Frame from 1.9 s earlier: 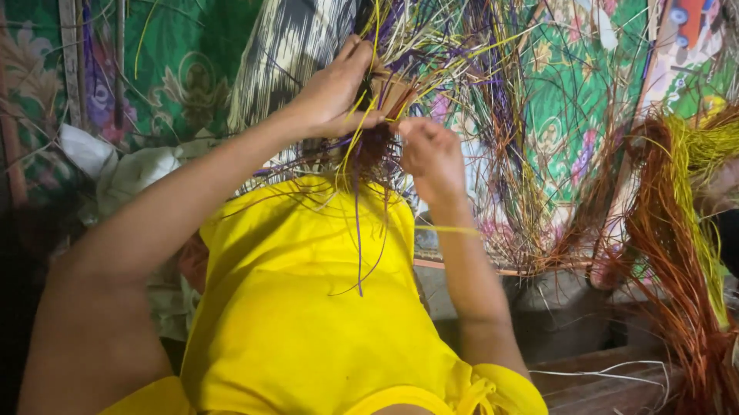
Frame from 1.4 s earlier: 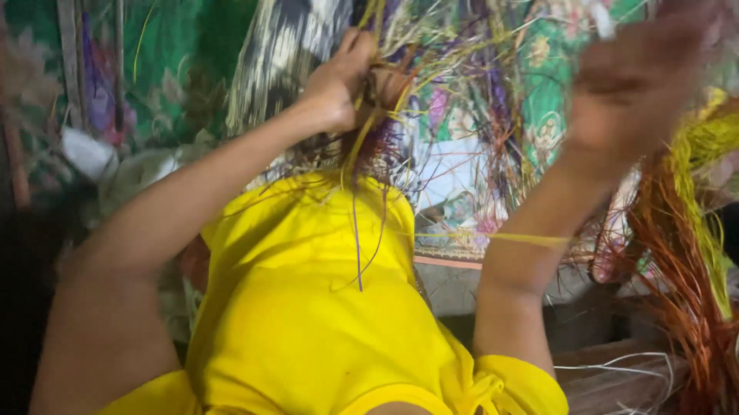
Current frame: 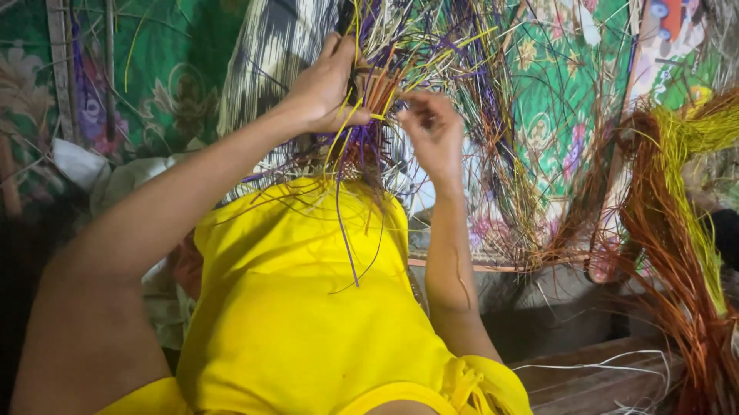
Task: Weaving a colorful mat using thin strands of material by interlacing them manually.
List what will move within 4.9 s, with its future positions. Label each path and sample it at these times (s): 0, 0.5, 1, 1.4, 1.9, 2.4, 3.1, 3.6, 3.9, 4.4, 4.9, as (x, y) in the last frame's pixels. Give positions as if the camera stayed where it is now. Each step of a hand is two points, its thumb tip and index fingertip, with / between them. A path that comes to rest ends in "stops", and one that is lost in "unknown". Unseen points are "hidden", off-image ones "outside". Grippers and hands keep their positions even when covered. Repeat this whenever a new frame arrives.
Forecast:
purple and yellow weaving with loose strands on a brown form: (369, 106) (372, 105) (370, 104) (367, 105) (367, 106) (366, 106) (367, 108) (361, 113) (352, 110) stops
left hand: (382, 125)/(354, 62) (365, 117)/(355, 55) (360, 118)/(354, 55) (363, 121)/(350, 54) (361, 121)/(352, 55) (362, 120)/(351, 62) (379, 129)/(347, 49) (366, 124)/(337, 67) (356, 123)/(330, 74) (359, 118)/(334, 72) (359, 123)/(341, 59)
right hand: (399, 118)/(403, 97) (398, 80)/(408, 52) (396, 92)/(403, 71) (389, 103)/(396, 97) (398, 93)/(400, 86) (356, 159)/(357, 150) (362, 160)/(357, 152) (371, 144)/(377, 131) (368, 132)/(370, 122) (377, 126)/(378, 126) (440, 136)/(445, 127)

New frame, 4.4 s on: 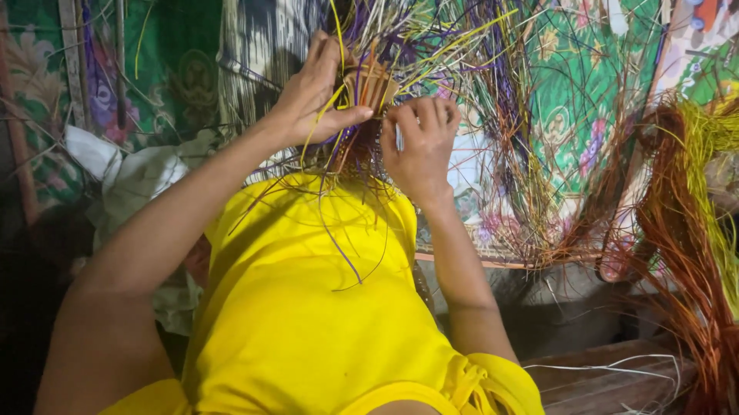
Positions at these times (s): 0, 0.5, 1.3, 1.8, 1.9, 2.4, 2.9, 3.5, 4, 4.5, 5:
purple and yellow weaving with loose strands on a brown form: (365, 101) (367, 100) (375, 105) (378, 108) (379, 108) (372, 103) (370, 100) (373, 99) stops
left hand: (371, 111)/(346, 61) (371, 115)/(354, 48) (363, 124)/(363, 66) (364, 130)/(365, 57) (338, 114)/(361, 51) (374, 123)/(359, 49) (370, 111)/(356, 46) (374, 108)/(363, 52) (371, 120)/(353, 53) stops
right hand: (389, 119)/(390, 119) (454, 130)/(460, 121) (382, 147)/(388, 127) (408, 115)/(409, 109) (446, 114)/(445, 99) (390, 94)/(398, 78) (419, 76)/(417, 68) (370, 169)/(366, 158) (391, 151)/(387, 139) (374, 148)/(376, 151) (390, 139)/(384, 138)

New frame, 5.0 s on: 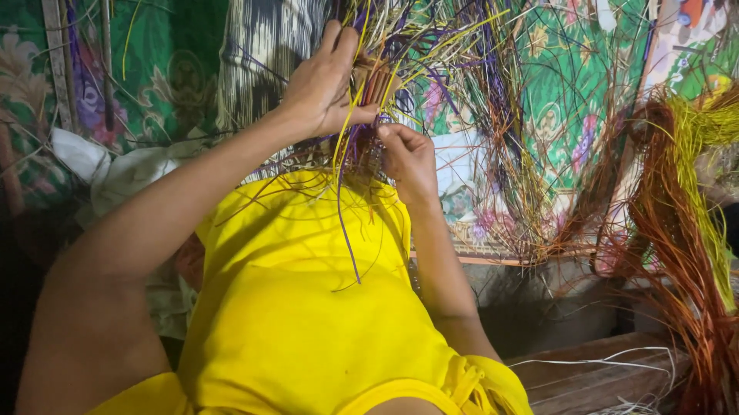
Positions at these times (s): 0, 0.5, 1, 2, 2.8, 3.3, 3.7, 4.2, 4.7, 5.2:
purple and yellow weaving with loose strands on a brown form: (371, 98) (373, 101) (371, 90) (358, 87) (334, 93) (348, 82) (367, 85) (373, 99) (370, 94) (384, 97)
left hand: (370, 115)/(351, 50) (372, 119)/(357, 48) (369, 108)/(347, 38) (360, 96)/(339, 29) (349, 111)/(325, 42) (357, 92)/(335, 38) (391, 88)/(360, 55) (373, 17)/(374, 11) outside (388, 177)/(383, 163)
right hand: (386, 133)/(380, 131) (414, 119)/(409, 113) (426, 58)/(426, 44) (363, 145)/(363, 140) (377, 108)/(376, 114) (410, 10)/(407, 3) (392, 119)/(389, 97) (346, 153)/(345, 149) (360, 158)/(342, 142) (439, 126)/(432, 120)

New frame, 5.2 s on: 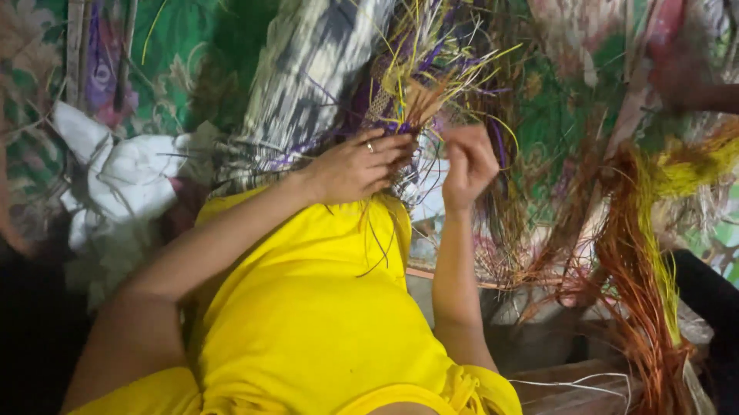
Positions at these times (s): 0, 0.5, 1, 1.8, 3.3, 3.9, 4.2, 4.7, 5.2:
purple and yellow weaving with loose strands on a brown form: (400, 108) (402, 105) (407, 104) (407, 107) (398, 110) (381, 113) (383, 114) (388, 112) (376, 110)
left hand: (397, 184)/(392, 171) (393, 187)/(387, 178) (399, 180)/(402, 162) (397, 174)/(390, 163) (384, 166)/(386, 160) (361, 177)/(364, 170) (357, 142)/(360, 137) (367, 125)/(359, 125) (381, 134)/(355, 113)
right hand: (449, 140)/(443, 134) (424, 114)/(424, 106) (432, 136)/(433, 134) (401, 120)/(415, 115) (403, 141)/(404, 146) (398, 135)/(402, 137) (395, 138)/(399, 140) (399, 136)/(402, 138) (394, 133)/(396, 135)

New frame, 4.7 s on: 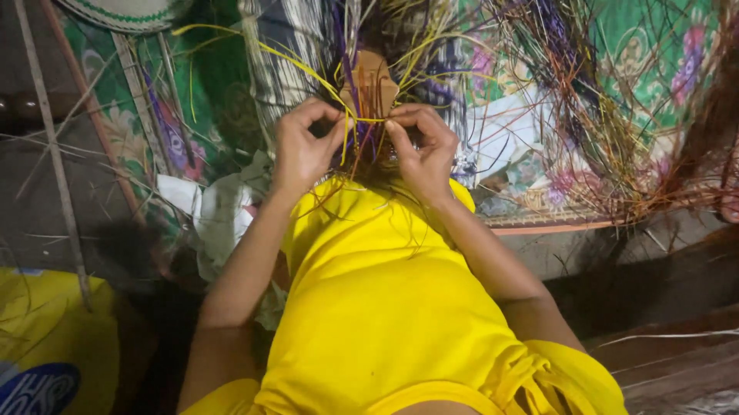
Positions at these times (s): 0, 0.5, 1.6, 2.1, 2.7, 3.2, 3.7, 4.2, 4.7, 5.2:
purple and yellow weaving with loose strands on a brown form: (368, 101) (350, 107) (355, 105) (379, 99) (367, 102) (361, 105) (358, 105) (365, 104) stops
left hand: (353, 123)/(344, 126) (368, 128)/(339, 115) (375, 126)/(339, 108) (397, 116)/(343, 93) (379, 115)/(336, 95) (368, 122)/(337, 99) (368, 120)/(331, 123) (377, 119)/(341, 114) (386, 120)/(346, 119) (380, 139)/(360, 128)
right hand: (388, 123)/(391, 124) (374, 125)/(375, 127) (383, 119)/(387, 110) (405, 116)/(406, 110) (419, 139)/(410, 143) (398, 125)/(390, 110) (388, 122)/(389, 117) (402, 131)/(401, 129) (403, 125)/(398, 114) (392, 119)/(393, 113)

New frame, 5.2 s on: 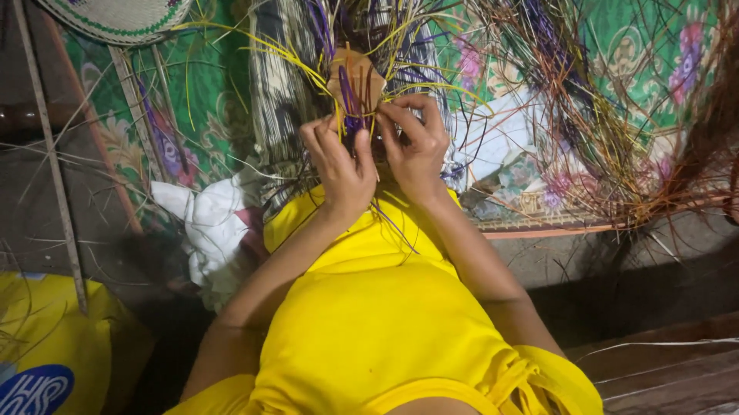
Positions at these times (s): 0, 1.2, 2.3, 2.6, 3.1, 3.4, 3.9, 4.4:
purple and yellow weaving with loose strands on a brown form: (356, 98) (372, 94) (375, 99) (375, 102) (371, 106) (368, 106) (375, 103) (361, 107)
left hand: (367, 132)/(347, 121) (359, 108)/(349, 101) (393, 101)/(378, 27) (389, 103)/(368, 26) (393, 91)/(360, 30) (389, 97)/(364, 37) (389, 103)/(362, 35) (359, 98)/(328, 32)
right hand: (380, 113)/(380, 106) (400, 105)/(397, 104) (393, 112)/(395, 104) (390, 126)/(388, 116) (389, 123)/(380, 117) (384, 136)/(371, 127) (375, 153)/(373, 127) (364, 168)/(359, 138)

